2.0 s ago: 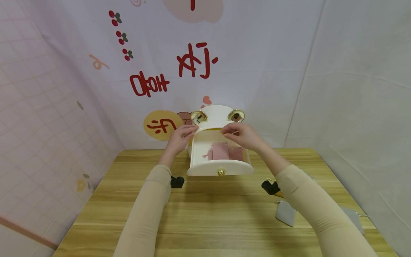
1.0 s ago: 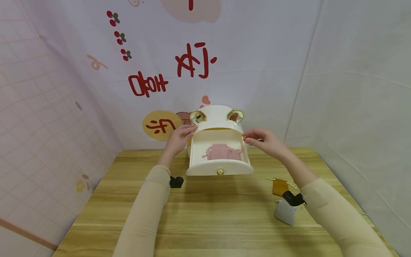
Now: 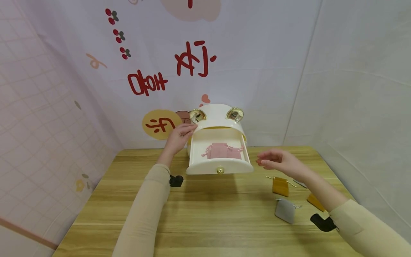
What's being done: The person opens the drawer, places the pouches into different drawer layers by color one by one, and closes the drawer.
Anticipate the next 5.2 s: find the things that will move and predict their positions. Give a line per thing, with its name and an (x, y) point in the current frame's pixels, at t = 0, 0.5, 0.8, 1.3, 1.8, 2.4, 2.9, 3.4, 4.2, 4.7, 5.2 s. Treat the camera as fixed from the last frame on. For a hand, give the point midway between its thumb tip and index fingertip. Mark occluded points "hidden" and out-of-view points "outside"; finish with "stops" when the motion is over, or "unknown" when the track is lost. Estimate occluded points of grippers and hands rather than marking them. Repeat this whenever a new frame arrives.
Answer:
white arched drawer with gold knob: (219, 156) (219, 156) (219, 156) (219, 156) (219, 156) (218, 156) (219, 154) (219, 150) (218, 143) (217, 138) (216, 137)
right hand: (261, 161) (260, 168) (250, 173) (232, 176) (223, 176) (220, 174) (220, 169) (221, 161) (219, 148) (217, 142) (218, 139)

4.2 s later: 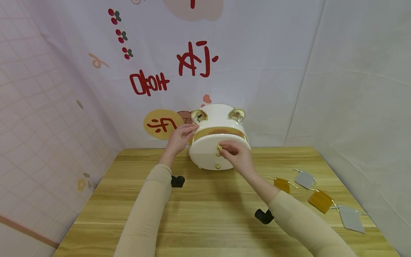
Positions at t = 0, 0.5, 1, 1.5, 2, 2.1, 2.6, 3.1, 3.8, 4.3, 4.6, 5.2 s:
right hand: (220, 148) (219, 142) (219, 139) (220, 140) (223, 151) (222, 154) (220, 157) (217, 155) (217, 155) (218, 156) (218, 159) (218, 168)

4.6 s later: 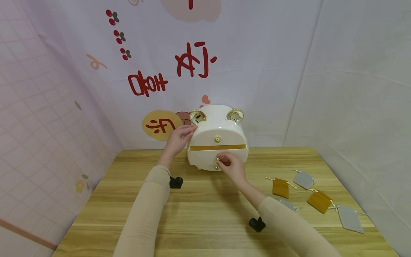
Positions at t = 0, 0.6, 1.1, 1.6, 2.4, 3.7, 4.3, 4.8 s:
white rectangular drawer with gold knob: (218, 156) (218, 159) (218, 161) (218, 163) (218, 166) (218, 170) stops
right hand: (217, 160) (217, 169) (219, 172) (217, 176) (217, 183) (218, 190) (233, 187) (262, 181)

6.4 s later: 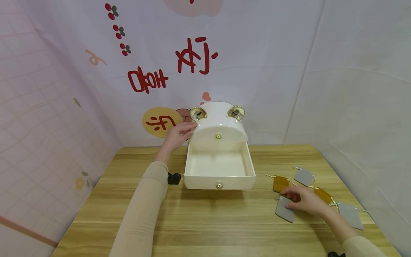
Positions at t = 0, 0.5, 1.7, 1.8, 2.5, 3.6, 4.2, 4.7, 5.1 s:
gray drawstring pouch: (286, 209) (286, 210) (278, 177) (277, 175) (254, 156) (216, 170) stops
right hand: (285, 202) (286, 202) (280, 167) (280, 164) (255, 145) (219, 150) (246, 152) (281, 162) (305, 171)

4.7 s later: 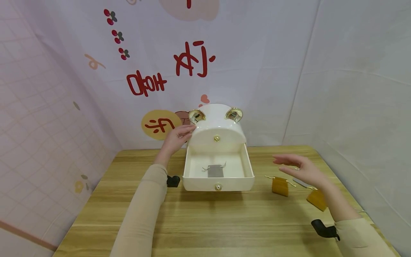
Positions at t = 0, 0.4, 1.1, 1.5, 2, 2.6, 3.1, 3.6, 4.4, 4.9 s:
gray drawstring pouch: (349, 214) (349, 214) (349, 214) (349, 214) (349, 214) (348, 216) (348, 216) (347, 216) (312, 188) (285, 173)
right hand: (279, 163) (302, 171) (331, 188) (338, 196) (343, 205) (342, 205) (343, 206) (345, 203) (314, 176) (287, 161)

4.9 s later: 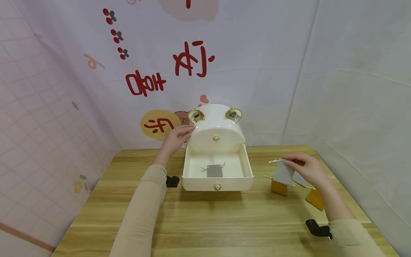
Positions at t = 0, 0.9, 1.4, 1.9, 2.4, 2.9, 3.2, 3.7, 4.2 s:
gray drawstring pouch: (284, 173) (246, 158) (236, 160) (232, 171) stops
right hand: (286, 160) (246, 145) (234, 148) (236, 149) (258, 152) (279, 160) (289, 161) (299, 164) (303, 169)

